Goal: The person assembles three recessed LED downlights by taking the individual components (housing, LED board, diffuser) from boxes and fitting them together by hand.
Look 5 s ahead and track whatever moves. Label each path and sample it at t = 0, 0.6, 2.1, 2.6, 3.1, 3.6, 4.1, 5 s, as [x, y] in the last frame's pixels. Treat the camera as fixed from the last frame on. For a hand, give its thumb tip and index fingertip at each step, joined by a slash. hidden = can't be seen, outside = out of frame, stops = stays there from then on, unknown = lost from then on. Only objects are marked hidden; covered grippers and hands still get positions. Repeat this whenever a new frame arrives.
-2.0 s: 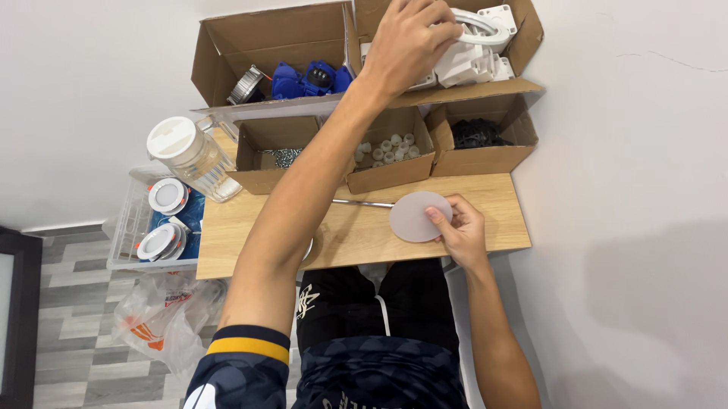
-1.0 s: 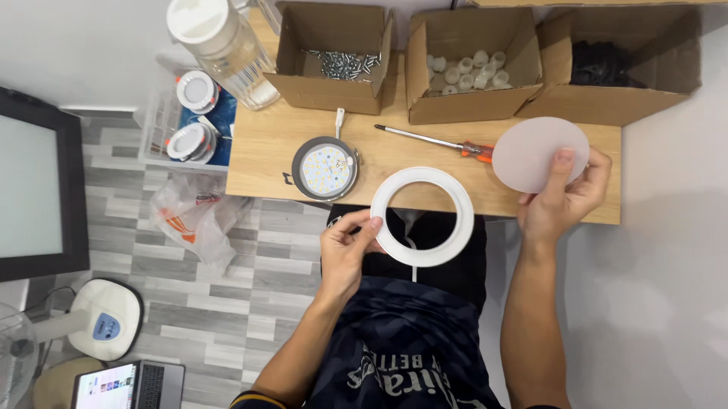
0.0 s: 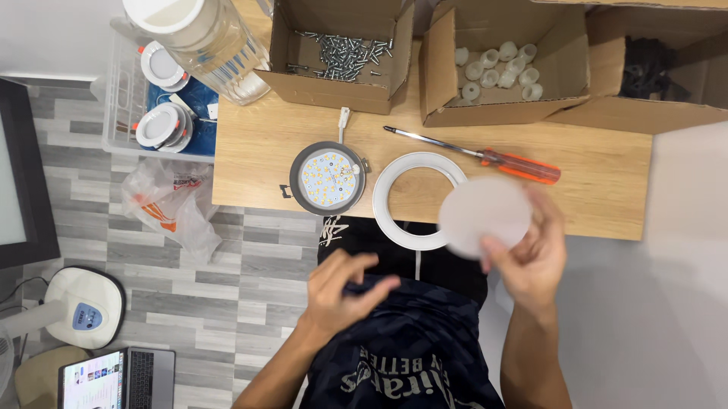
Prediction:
frosted round diffuser disc: [485, 217] [439, 249] [430, 197] [427, 199] [427, 199] [427, 199] [427, 199] hidden
grey round housing with LED board: [328, 178] [328, 178] [328, 178] [328, 178] [328, 178] [328, 177] [373, 276] [439, 200]
left hand: [396, 280]/[377, 258] [444, 280]/[437, 238] [441, 225]/[428, 191] [444, 233]/[429, 194] [356, 210]/[331, 182] [342, 209]/[327, 191] [356, 326]/[363, 254] [419, 227]/[416, 167]
right hand: [486, 238]/[537, 187] [445, 272]/[475, 222] [477, 210]/[489, 196] [476, 210]/[489, 197] [481, 211]/[489, 200] [482, 212]/[490, 203] [460, 328]/[503, 278] [467, 204]/[489, 178]

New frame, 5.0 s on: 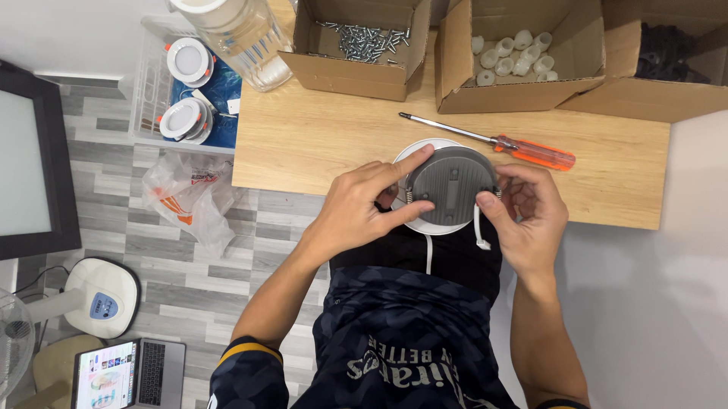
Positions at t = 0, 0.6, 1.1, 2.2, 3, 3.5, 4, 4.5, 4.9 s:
white plastic trim ring: [437, 187] [437, 187] [437, 187] [437, 187] [437, 187] [439, 186] [446, 186] [458, 201] [461, 255]
grey round housing with LED board: [450, 186] [442, 183] [440, 184] [437, 184] [438, 183] [438, 184] [443, 184] [438, 198] [438, 254]
left hand: [430, 209]/[429, 150] [420, 195]/[418, 153] [419, 195]/[416, 156] [417, 194]/[414, 156] [419, 195]/[411, 156] [436, 232]/[456, 150] [425, 222]/[450, 155] [430, 250]/[461, 167] [441, 312]/[453, 208]
right hand: [479, 191]/[501, 166] [467, 183]/[479, 162] [466, 185]/[476, 167] [463, 184]/[473, 166] [461, 185]/[473, 168] [460, 180]/[476, 167] [459, 184]/[487, 173] [478, 216]/[510, 170] [435, 340]/[484, 196]

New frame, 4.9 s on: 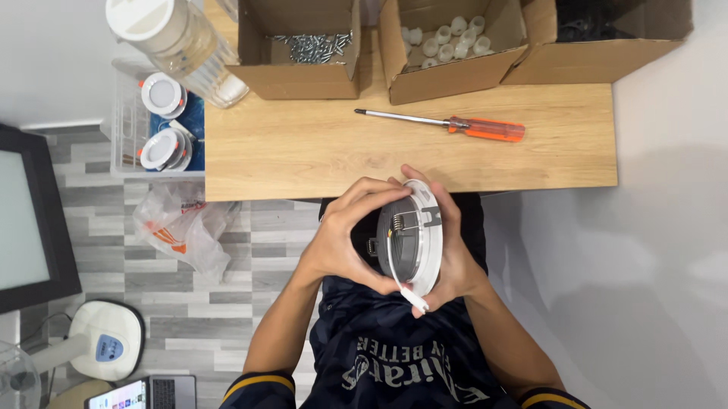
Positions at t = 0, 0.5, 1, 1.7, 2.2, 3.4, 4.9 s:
white plastic trim ring: [425, 236] [419, 242] [420, 245] [438, 240] [434, 241] [445, 237] [391, 244]
grey round housing with LED board: [402, 237] [396, 244] [400, 246] [415, 244] [414, 243] [423, 239] [371, 232]
left hand: [411, 293]/[408, 191] [408, 296]/[400, 200] [412, 294]/[402, 205] [428, 291]/[415, 200] [422, 266]/[414, 204] [438, 272]/[424, 197] [398, 292]/[393, 204]
right hand: [409, 321]/[434, 175] [399, 315]/[422, 190] [410, 313]/[421, 199] [432, 310]/[433, 185] [406, 290]/[447, 195] [439, 292]/[445, 182] [376, 311]/[413, 195]

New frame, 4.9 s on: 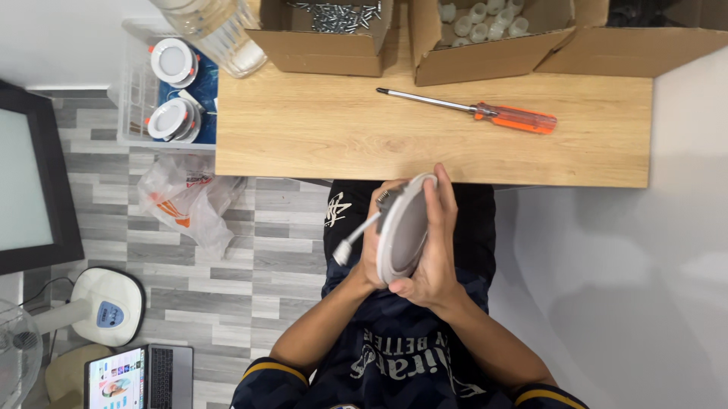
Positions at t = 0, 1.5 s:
frosted round diffuser disc: [409, 232] [285, 213]
white plastic trim ring: [406, 229] [285, 213]
left hand: [410, 279]/[409, 189] [237, 221]/[255, 177]
right hand: [386, 297]/[432, 181] [357, 252]/[363, 201]

